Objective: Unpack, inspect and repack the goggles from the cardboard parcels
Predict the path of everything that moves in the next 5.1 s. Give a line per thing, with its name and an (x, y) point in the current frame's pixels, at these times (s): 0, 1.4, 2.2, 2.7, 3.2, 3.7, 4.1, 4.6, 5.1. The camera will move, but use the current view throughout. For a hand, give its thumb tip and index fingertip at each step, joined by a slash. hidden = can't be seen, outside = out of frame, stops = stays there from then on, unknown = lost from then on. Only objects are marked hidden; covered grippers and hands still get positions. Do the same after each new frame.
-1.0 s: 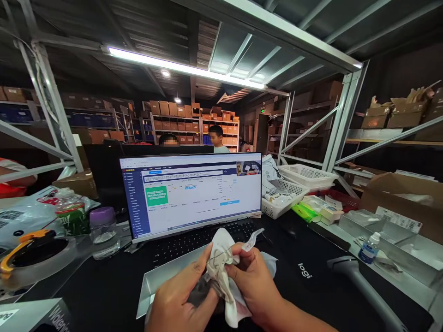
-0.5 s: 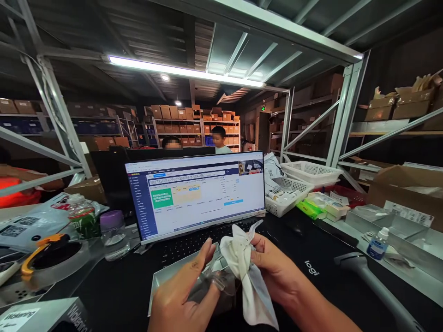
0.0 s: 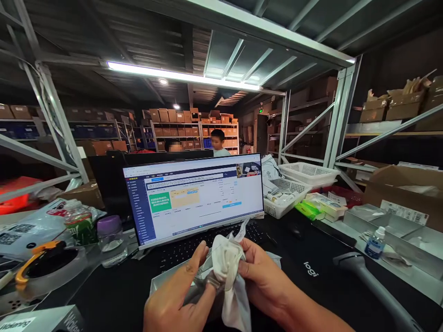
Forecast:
clear goggles with grey arms: (211, 272) (198, 266) (219, 280) (211, 298) (207, 304) (214, 302) (211, 284) (224, 230) (213, 256)
grey cleaning cloth: (230, 277) (276, 230) (261, 250) (246, 290) (234, 296) (235, 305) (226, 301) (243, 250) (231, 279)
left hand: (206, 271)/(206, 244) (182, 269)/(188, 237) (197, 281)/(213, 247) (190, 287)/(208, 261) (192, 296)/(208, 277) (204, 298)/(219, 286) (205, 289)/(217, 283) (191, 282)/(199, 261) (224, 294)/(215, 265)
right hand: (234, 265)/(229, 250) (277, 228)/(272, 222) (268, 234)/(261, 230) (254, 306)/(246, 276) (232, 304)/(257, 284) (238, 326)/(249, 292) (231, 306)/(246, 294) (242, 252)/(248, 249) (217, 300)/(250, 303)

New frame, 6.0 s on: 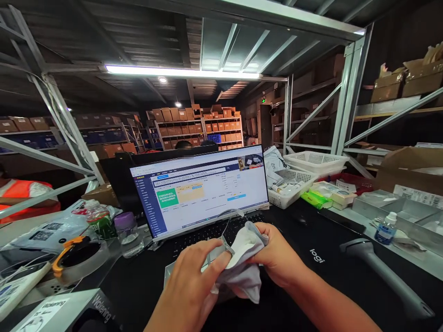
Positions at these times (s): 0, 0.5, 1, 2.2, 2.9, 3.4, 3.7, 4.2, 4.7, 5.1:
clear goggles with grey arms: (225, 242) (226, 242) (227, 238) (214, 254) (232, 265) (240, 282) (239, 272) (237, 277) (236, 275) (229, 265)
grey cleaning cloth: (244, 260) (242, 252) (230, 267) (259, 227) (243, 291) (265, 277) (265, 254) (271, 243) (264, 254) (241, 271)
left hand: (203, 278)/(228, 255) (214, 275)/(226, 252) (218, 271)/(223, 265) (212, 267)/(215, 266) (227, 280)/(233, 282) (230, 284)/(229, 291) (233, 278)/(231, 280) (225, 278)/(225, 285) (226, 277)/(230, 277) (222, 272)/(230, 272)
right hand: (234, 266)/(252, 250) (241, 238)/(246, 229) (217, 285)/(246, 279) (264, 210)/(264, 202) (255, 279)/(254, 277) (272, 270)/(278, 254) (265, 254)/(279, 235) (270, 247)/(281, 233) (268, 262)/(275, 244) (251, 270)/(256, 261)

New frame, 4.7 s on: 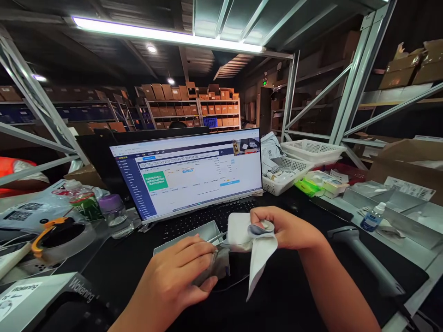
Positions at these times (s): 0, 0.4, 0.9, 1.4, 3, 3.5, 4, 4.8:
clear goggles with grey arms: (223, 263) (216, 252) (221, 262) (216, 273) (224, 265) (215, 271) (250, 284) (272, 307)
grey cleaning cloth: (253, 243) (228, 259) (248, 251) (276, 216) (286, 216) stops
small spray bottle with blue label: (372, 218) (372, 218) (372, 218) (372, 218) hidden (376, 208) (395, 330) (306, 329)
left hand: (212, 265)/(216, 265) (208, 260)/(217, 259) (212, 266)/(213, 270) (198, 275)/(198, 281) (205, 269)/(208, 268) (204, 272)/(208, 268) (236, 252)/(249, 279) (260, 275)/(275, 320)
right hand: (257, 250)/(265, 232) (239, 257)/(245, 249) (257, 253)/(265, 233) (279, 215)/(285, 208) unknown

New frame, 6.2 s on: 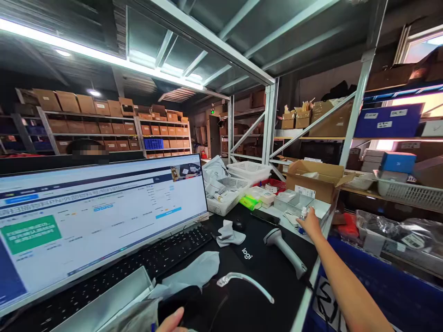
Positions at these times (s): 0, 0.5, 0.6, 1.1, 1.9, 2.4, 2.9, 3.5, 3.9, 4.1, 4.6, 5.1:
clear goggles with grey arms: hidden hidden hidden (139, 305) (139, 331) (115, 329) (126, 327) (127, 322) (129, 322) (129, 328) (141, 319) (130, 317)
white tissue: hidden hidden hidden (252, 183) (164, 259) (154, 263) (135, 293) (138, 286) (148, 275) (126, 295) (127, 316) (138, 285)
right hand: (296, 211)/(303, 205) (284, 199)/(289, 193) (276, 196)/(279, 190) (257, 168)/(260, 166) (149, 290)/(124, 297) (152, 293)/(130, 285) (129, 327)/outside (144, 305)/(122, 298) (150, 293)/(127, 281) (126, 326)/(95, 318) outside (146, 300)/(119, 297)

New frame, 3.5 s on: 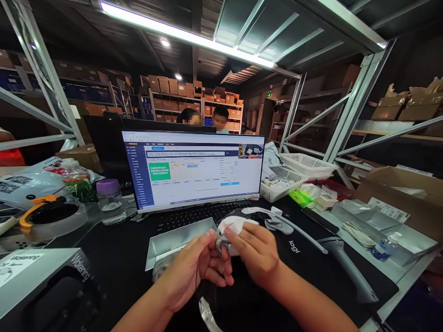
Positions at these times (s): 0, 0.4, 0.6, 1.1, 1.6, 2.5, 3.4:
clear goggles with grey arms: (225, 249) (226, 250) (225, 253) (231, 252) (226, 247) (219, 242) (214, 239)
white tissue: (234, 229) (240, 224) (228, 231) (226, 245) (232, 228) (240, 220) (245, 255)
left hand: (218, 229)/(225, 257) (221, 229)/(228, 260) (219, 229)/(230, 251) (219, 232)/(235, 254) (217, 228)/(224, 252) (210, 223)/(219, 247) (203, 221)/(214, 247)
right hand: (237, 244)/(225, 231) (239, 237)/(230, 222) (228, 252)/(215, 237) (229, 271)/(219, 267) (236, 241)/(223, 230) (249, 224)/(236, 219) (245, 241)/(232, 247)

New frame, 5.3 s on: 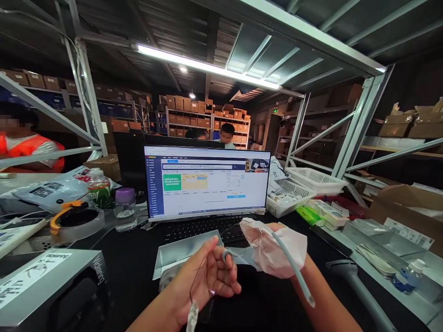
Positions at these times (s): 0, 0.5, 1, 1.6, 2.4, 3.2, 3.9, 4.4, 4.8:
clear goggles with grey arms: (228, 258) (232, 257) (234, 260) (232, 259) (238, 251) (233, 240) (206, 213) (219, 229) (243, 226)
white tissue: hidden (244, 242) (256, 241) (260, 240) (231, 271) (230, 256) (253, 228) (230, 270) (270, 222)
left hand: (220, 236)/(228, 265) (225, 238)/(235, 260) (232, 246)/(239, 268) (224, 238)/(234, 263) (222, 238)/(232, 244) (215, 232)/(231, 236) (186, 220)/(202, 221) (201, 230)/(222, 234) (232, 269)/(223, 244)

